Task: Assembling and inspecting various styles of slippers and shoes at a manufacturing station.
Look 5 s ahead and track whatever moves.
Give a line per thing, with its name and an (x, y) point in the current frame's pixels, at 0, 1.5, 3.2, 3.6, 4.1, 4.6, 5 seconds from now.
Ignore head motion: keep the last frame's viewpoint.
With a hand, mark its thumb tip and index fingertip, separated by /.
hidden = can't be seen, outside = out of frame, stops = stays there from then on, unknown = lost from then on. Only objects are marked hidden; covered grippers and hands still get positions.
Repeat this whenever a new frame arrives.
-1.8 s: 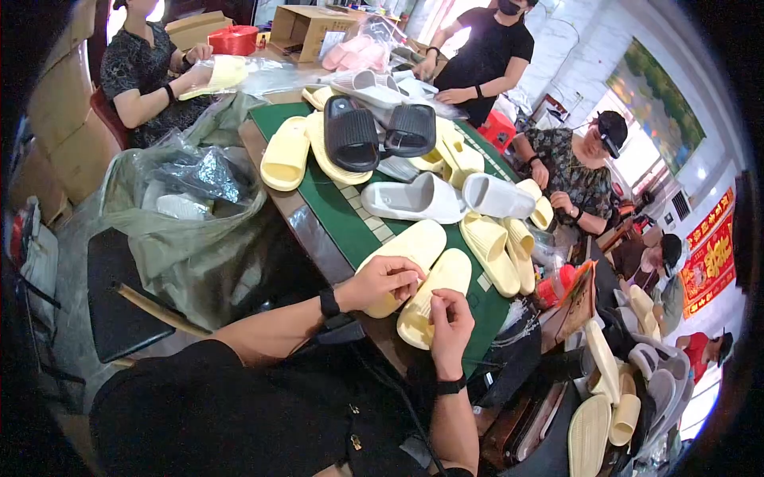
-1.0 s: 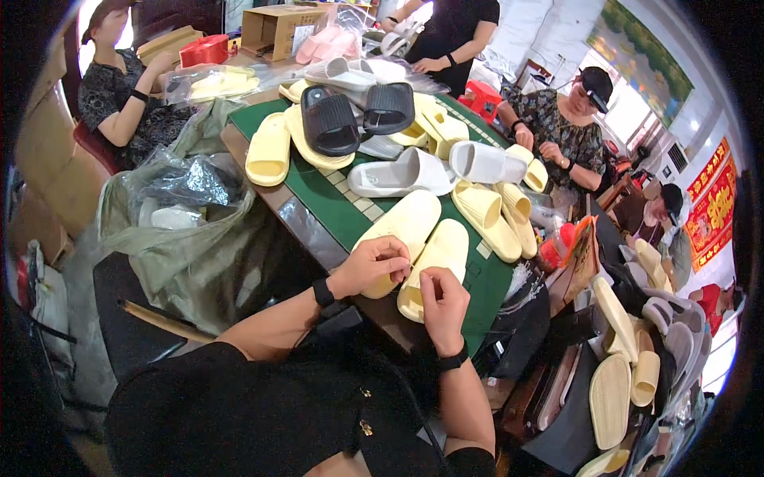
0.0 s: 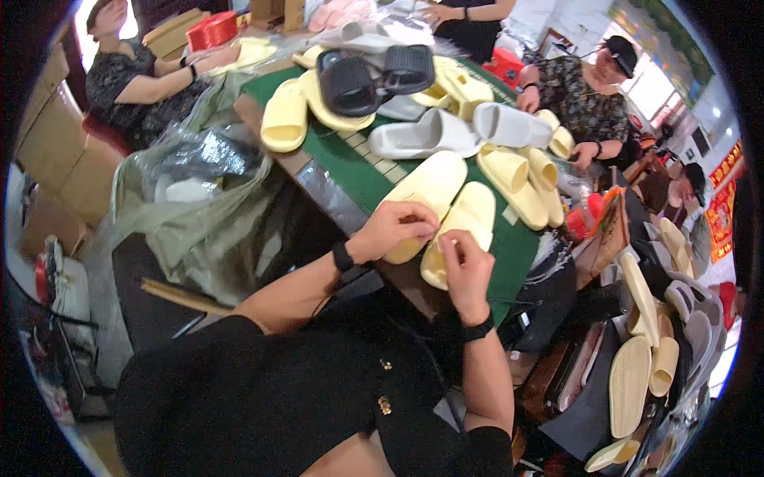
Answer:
thin plastic loop fastener: (437, 233) (431, 241) (429, 239) (425, 245) (431, 238) (443, 240) (445, 231)
right hand: (444, 239)/(447, 238) (435, 247)/(438, 244) (432, 247)/(434, 244) (430, 249)/(432, 249) (436, 244)/(438, 244) (447, 241)/(450, 242) (454, 239)/(456, 237)

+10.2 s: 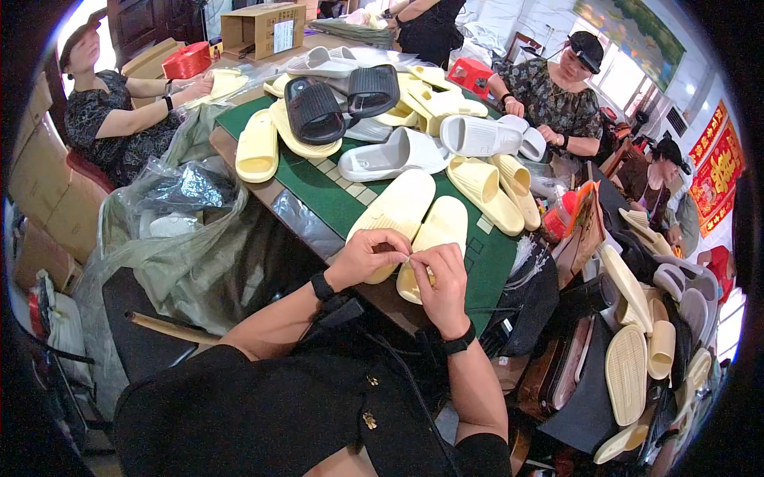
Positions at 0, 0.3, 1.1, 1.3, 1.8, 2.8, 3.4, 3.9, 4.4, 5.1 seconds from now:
pale yellow slipper: (394, 217) (394, 217) (394, 217) (394, 217) (394, 217) (375, 161) (273, 88) stops
pale yellow slipper: (434, 247) (434, 247) (434, 247) (434, 247) (434, 247) (431, 214) (341, 71) stops
left hand: (404, 258)/(405, 254) (405, 257)/(406, 255) (403, 257)/(403, 255) (398, 250)/(400, 247) (409, 245)/(405, 239) (425, 213)/(410, 191) (302, 159)/(294, 116) (261, 153)/(258, 126) (279, 167)/(280, 136) (344, 252)/(356, 233)

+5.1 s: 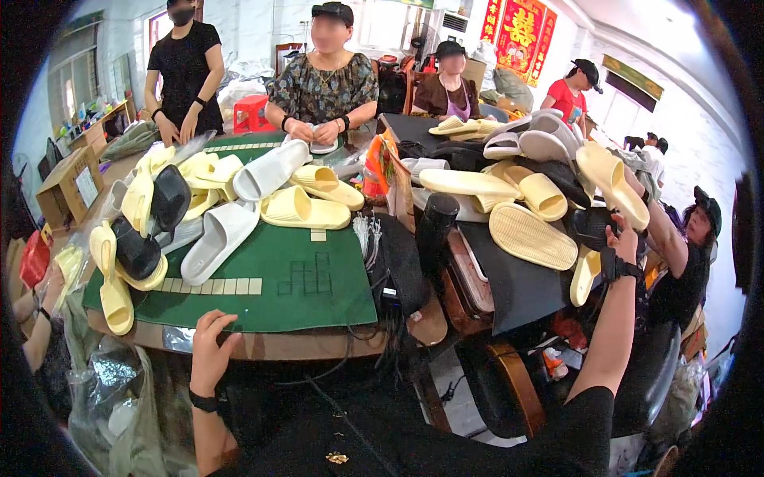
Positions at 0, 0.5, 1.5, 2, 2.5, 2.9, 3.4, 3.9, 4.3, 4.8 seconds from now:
pale yellow slipper: hidden hidden (597, 193) (594, 189) (479, 26) (201, 289) (237, 293) (245, 300) stops
pale yellow slipper: hidden hidden hidden hidden (504, 44) (299, 287) stops
thin plastic loop fastener: hidden hidden hidden hidden hidden hidden (328, 250) (291, 249) (261, 249) (305, 223)
left hand: (236, 339)/(231, 319) (238, 344)/(234, 326) (233, 348)/(227, 331) (231, 349)/(225, 333) (237, 339)/(231, 324) (216, 335)/(196, 310) (261, 299)/(244, 276) (144, 244)/(131, 211) (255, 266)/(254, 254) (238, 223)/(252, 233)
right hand: (621, 217)/(616, 212) (632, 228)/(621, 234) (618, 190)/(606, 194) (601, 152)/(590, 151) (565, 60)/(554, 61) (303, 273)/(320, 283) (322, 219)/(333, 237) (318, 189)/(329, 205) (271, 246)/(284, 249) (298, 205)/(293, 219)

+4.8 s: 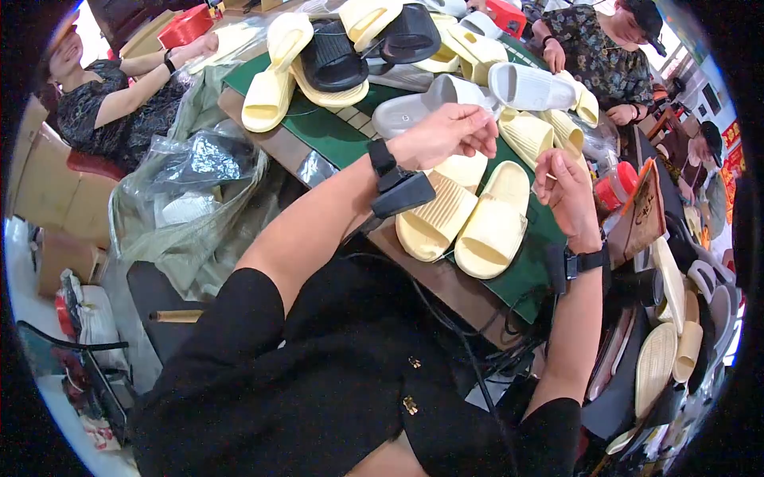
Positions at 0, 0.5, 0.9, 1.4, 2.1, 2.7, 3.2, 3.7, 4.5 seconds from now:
left hand: (486, 115)/(492, 137) (474, 140)/(472, 153) (454, 145)/(452, 139) (390, 183)/(397, 170) (447, 152)/(441, 152) (430, 153)/(429, 139) (402, 227)/(419, 223) (415, 234)/(417, 229) (477, 285)/(490, 278)
right hand: (558, 154)/(542, 161) (537, 170)/(528, 176) (528, 187)/(524, 186) (513, 202)/(511, 203) (522, 200)/(522, 195) (509, 199)/(509, 199) (508, 200)/(506, 200) (506, 201)/(506, 200) (502, 203)/(502, 200)

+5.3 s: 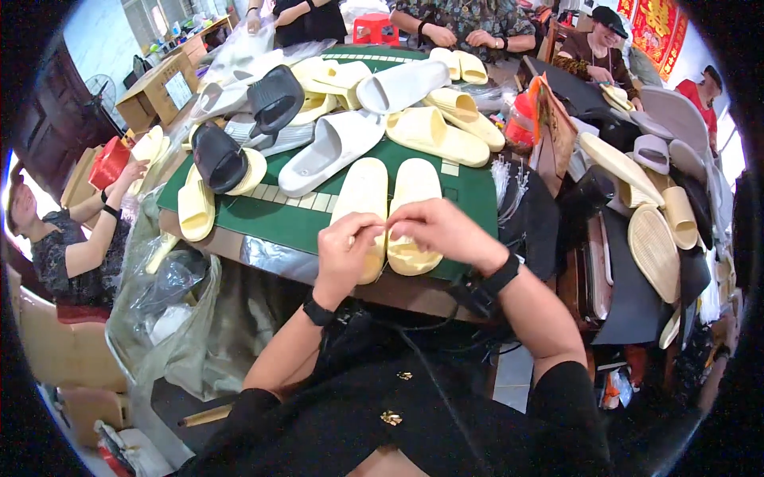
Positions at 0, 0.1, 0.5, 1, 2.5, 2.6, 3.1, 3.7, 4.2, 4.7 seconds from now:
thin plastic loop fastener: (386, 228) (380, 233) (368, 232) (376, 237) hidden hidden hidden hidden hidden hidden
left hand: (378, 228)/(380, 224) (372, 227)/(373, 224) (355, 233)/(354, 222) (356, 232)/(358, 228) (338, 187)/(351, 183) (348, 191)/(355, 188) (345, 195)/(345, 194) (322, 228)/(323, 216) (336, 190)/(335, 181) (363, 187)/(359, 181)
right hand: (398, 234)/(393, 232) (391, 239)/(387, 234) (380, 238)/(381, 235) (389, 235)/(391, 235) (389, 240)/(391, 239) (389, 239)/(391, 238) (391, 238)/(392, 237) (402, 220)/(403, 223) (432, 190)/(431, 194) (426, 194)/(425, 198)

